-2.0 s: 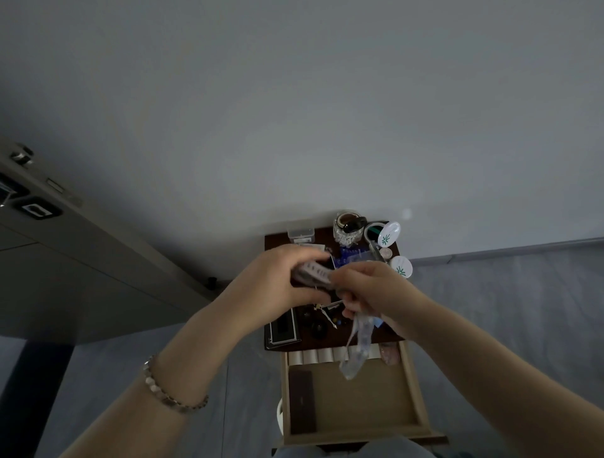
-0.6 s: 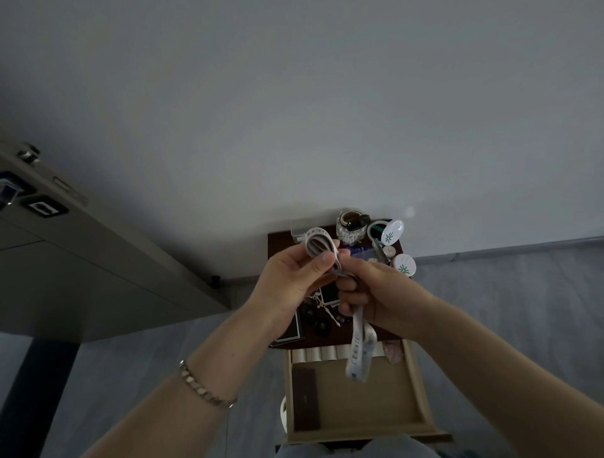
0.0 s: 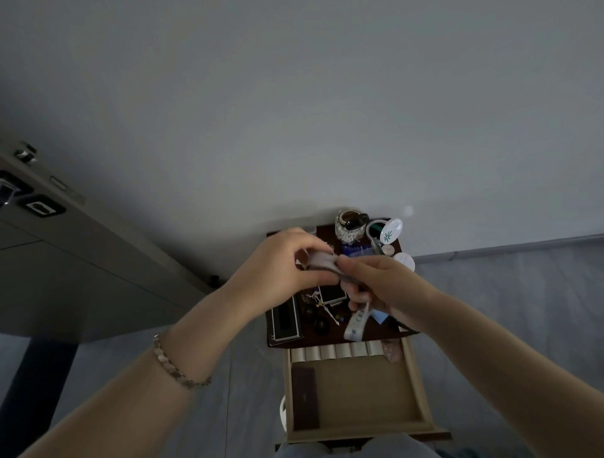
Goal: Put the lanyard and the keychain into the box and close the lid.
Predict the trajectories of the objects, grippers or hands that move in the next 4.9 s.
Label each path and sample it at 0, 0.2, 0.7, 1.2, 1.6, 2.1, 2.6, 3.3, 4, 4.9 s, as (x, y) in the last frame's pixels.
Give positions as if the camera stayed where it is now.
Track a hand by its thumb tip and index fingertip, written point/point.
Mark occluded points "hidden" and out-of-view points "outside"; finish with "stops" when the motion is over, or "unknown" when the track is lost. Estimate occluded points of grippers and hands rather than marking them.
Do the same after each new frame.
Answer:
white printed lanyard: (328, 266) (324, 254) (330, 281) (324, 254) (311, 261) (315, 294) (297, 309) (278, 310) (282, 315) (287, 312)
pink gift box base: (285, 320) (285, 320) (285, 320) (285, 320) (285, 320) (285, 320) (285, 320) (283, 307) (287, 310) (286, 330)
pink gift box lid: (331, 292) (331, 292) (331, 292) (331, 292) (331, 292) (331, 292) (331, 292) (331, 292) (331, 292) (316, 251)
black foam insert: hidden hidden hidden hidden hidden hidden (350, 289) (350, 289) (350, 289) (334, 285)
left hand: (342, 274)/(341, 250) (341, 259)/(352, 247) (338, 295)/(337, 285) (334, 263)/(344, 253) (309, 254)/(318, 253) (326, 291)/(337, 293) (300, 304)/(310, 317) (276, 319)/(274, 318) (279, 319)/(278, 320) (322, 273)/(307, 270)
right hand: (333, 261)/(332, 283) (334, 248)/(323, 269) (332, 268)/(340, 305) (335, 258)/(322, 275) (342, 271)/(335, 261) (324, 296)/(323, 285) (304, 319)/(301, 302) (282, 310)/(282, 304) (289, 329)/(287, 324) (341, 275)/(340, 275)

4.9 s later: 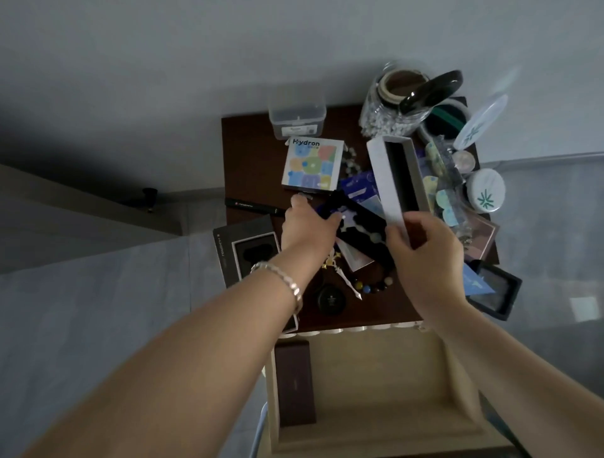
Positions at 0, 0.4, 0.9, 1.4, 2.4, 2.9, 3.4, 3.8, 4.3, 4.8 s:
pink gift box base: (257, 257) (257, 257) (257, 257) (263, 283) (269, 305) (264, 299) (251, 298) (255, 307) (269, 309) (327, 316)
pink gift box lid: (397, 187) (376, 197) (359, 223) stops
black foam insert: (357, 229) (314, 247) (279, 289) (266, 281) (272, 304) (268, 298) (252, 298) (255, 306) (270, 308) (329, 316)
silver sword-shaped keychain: (340, 271) (340, 271) (340, 271) (340, 271) (340, 271) (340, 271) (322, 253) (324, 257) (337, 264) (348, 310)
left hand: (339, 211)/(307, 200) (284, 199)/(289, 193) (241, 245)/(228, 230) (248, 289)/(244, 271) (258, 288)/(254, 241) (250, 280)/(248, 275) (233, 274)/(237, 268) (236, 282)/(243, 278) (252, 284)/(255, 277) (313, 288)/(315, 275)
right hand: (391, 223)/(391, 224) (375, 232)/(372, 224) (287, 273)/(287, 251) (274, 265)/(277, 243) (273, 290)/(276, 251) (299, 260)/(296, 250) (326, 285)/(323, 261) (336, 288)/(330, 268) (340, 276)/(335, 260) (342, 315)/(339, 292)

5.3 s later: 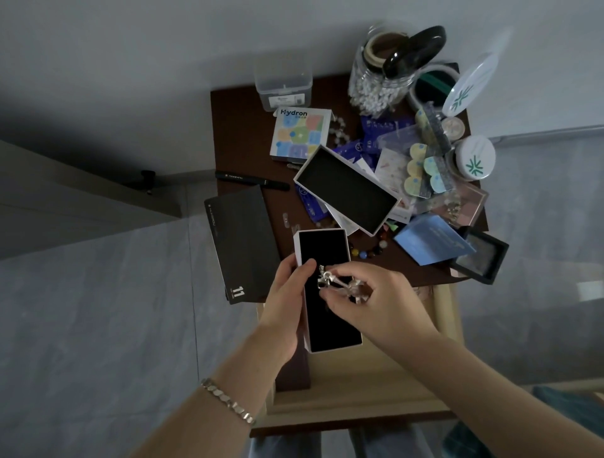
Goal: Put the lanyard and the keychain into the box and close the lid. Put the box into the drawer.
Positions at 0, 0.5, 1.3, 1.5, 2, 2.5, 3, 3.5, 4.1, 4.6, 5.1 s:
pink gift box base: (327, 290) (325, 294) (326, 292) (325, 293) (330, 291) (325, 281) (299, 269) (271, 271) (292, 289) (290, 288) (321, 365)
pink gift box lid: (345, 190) (345, 190) (345, 190) (345, 190) (345, 190) (345, 190) (345, 190) (323, 178) (320, 269) (320, 293) (323, 360)
black foam insert: (328, 293) (328, 294) (328, 292) (328, 293) (333, 290) (325, 281) (300, 269) (271, 271) (296, 288) hidden hidden
silver sword-shaped keychain: (340, 282) (339, 274) (343, 283) (349, 290) (342, 273) (329, 281) (296, 267) (264, 268) (299, 295) hidden hidden
left hand: (312, 260)/(316, 248) (318, 264)/(320, 252) (313, 267)/(314, 252) (315, 269)/(313, 252) (323, 268)/(323, 249) (311, 255)/(313, 243) (292, 246)/(284, 233) (264, 247)/(268, 245) (270, 241)/(307, 245) (283, 257)/(315, 264) (251, 327)/(261, 324)
right hand: (320, 287)/(321, 266) (334, 276)/(332, 240) (340, 288)/(339, 251) (341, 296)/(335, 259) (343, 281)/(340, 252) (333, 277)/(338, 248) (326, 250)/(334, 224) (350, 213)/(347, 209) (337, 259)/(324, 250) (294, 322)/(329, 270) (305, 384)/(327, 327)

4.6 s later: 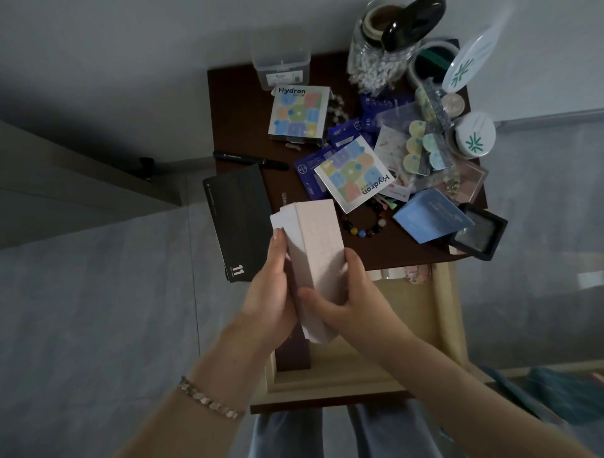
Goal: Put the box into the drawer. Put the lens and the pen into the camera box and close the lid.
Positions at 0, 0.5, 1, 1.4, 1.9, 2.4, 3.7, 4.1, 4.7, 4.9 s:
pink gift box base: (289, 260) (320, 342) (286, 340) stops
pink gift box lid: (319, 264) (322, 337) (286, 338) stops
dark camera box lid marked 11: (240, 222) (240, 222) (240, 222) (240, 222) (232, 222) (266, 226) (194, 217) (225, 257) (156, 233) (167, 237)
black camera box tray: hidden (246, 262) (246, 262) (246, 262) (239, 234) (271, 236) (351, 211) (251, 227) (224, 254) (234, 259)
round black lens case: (326, 256) (326, 256) (326, 256) (326, 256) (326, 256) (326, 256) (326, 256) (324, 256) (321, 255) (310, 246)
left hand: (282, 230)/(314, 236) (251, 305)/(261, 303) (246, 310)/(252, 306) (217, 285)/(212, 271) (218, 230)/(222, 232) (260, 245)/(226, 226) (155, 190)/(168, 211) (182, 202)/(226, 198) (194, 224)/(182, 227) (204, 229)/(192, 228)
right hand: (293, 293)/(328, 245) (305, 359)/(327, 306) (291, 327)/(304, 296) (285, 321)/(282, 300) (244, 251)/(262, 207) (314, 244)/(334, 213) (413, 220)/(398, 214) (307, 252)/(307, 229) (310, 263)/(321, 226) (301, 247)/(305, 208)

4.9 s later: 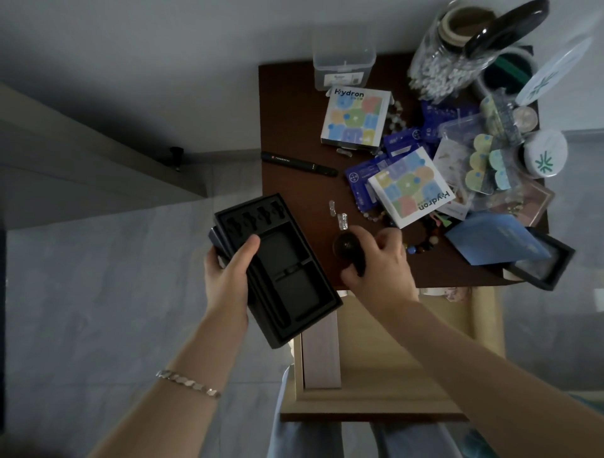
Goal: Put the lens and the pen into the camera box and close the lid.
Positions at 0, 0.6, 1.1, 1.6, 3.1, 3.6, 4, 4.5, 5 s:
dark camera box lid marked 11: (217, 244) (240, 249) (276, 232) (248, 224) (283, 317) (304, 331) (307, 322) (316, 331) (324, 329)
black camera box tray: (277, 268) (299, 280) (329, 272) (302, 247) (290, 253) (314, 260) (319, 251) (334, 259) (347, 253)
round black lens case: (345, 245) (384, 260) (340, 250) (310, 223) (291, 231) (318, 239) (326, 230) (343, 236) (360, 236)
round black lens case: (359, 262) (387, 266) (365, 277) (347, 270) (317, 268) (342, 281) (353, 274) (363, 292) (372, 281)
black pen: (299, 164) (299, 164) (299, 164) (299, 164) (402, 225) (406, 290) (397, 295) (355, 272) (337, 282)
left hand: (255, 238)/(238, 234) (279, 244)/(263, 239) (315, 235)/(298, 224) (285, 214)/(268, 215) (267, 221)/(262, 222) (292, 228)/(286, 224) (303, 219)/(296, 216) (315, 212)/(303, 215) (322, 216)/(313, 208)
right hand: (350, 262)/(356, 221) (369, 265)/(376, 234) (341, 269)/(346, 253) (360, 286)/(343, 254) (436, 169)/(406, 176) (411, 238)/(393, 198) (417, 219)/(392, 229) (351, 245)/(347, 219) (328, 273)/(381, 200)

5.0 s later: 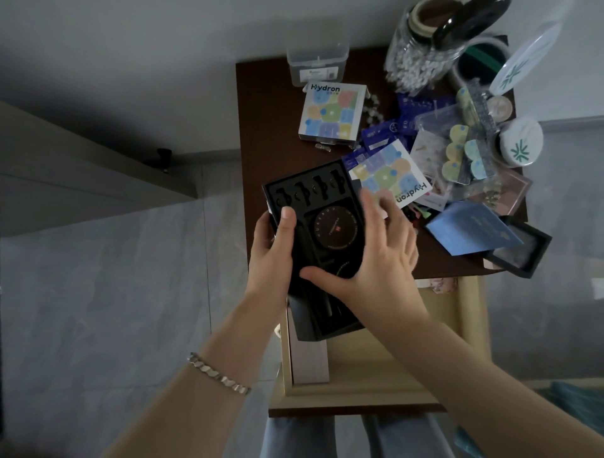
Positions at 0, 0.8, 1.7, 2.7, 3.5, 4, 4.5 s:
dark camera box lid marked 11: (302, 321) (279, 342) (247, 326) (304, 338) (288, 330) (226, 312) (216, 314)
black camera box tray: (323, 246) (283, 265) (289, 267) (340, 273) (316, 260) (257, 245) (245, 244)
round black lens case: (335, 228) (292, 243) (297, 252) (348, 255) (321, 239) (264, 227) (250, 226)
round black lens case: (346, 272) (306, 285) (303, 300) (358, 305) (340, 285) (278, 270) (266, 268)
black pen: (313, 274) (277, 290) (269, 294) (328, 298) (307, 285) (244, 268) (231, 269)
pair of small clear clips: (323, 215) (323, 215) (334, 218) (360, 222) (316, 203) (258, 192) (243, 192)
small clear clip: (323, 147) (323, 147) (323, 147) (323, 147) (323, 147) (315, 157) (299, 171)
left hand: (291, 208)/(289, 202) (258, 236)/(255, 232) (275, 234)/(258, 217) (326, 238)/(305, 221) (298, 224)/(282, 211) (245, 214)/(229, 202) (233, 215)/(218, 205)
right hand: (299, 265)/(353, 191) (274, 302)/(308, 212) (333, 217)/(325, 207) (374, 233)/(363, 217) (329, 210)/(329, 191) (328, 156)/(319, 153) (312, 178)/(296, 168)

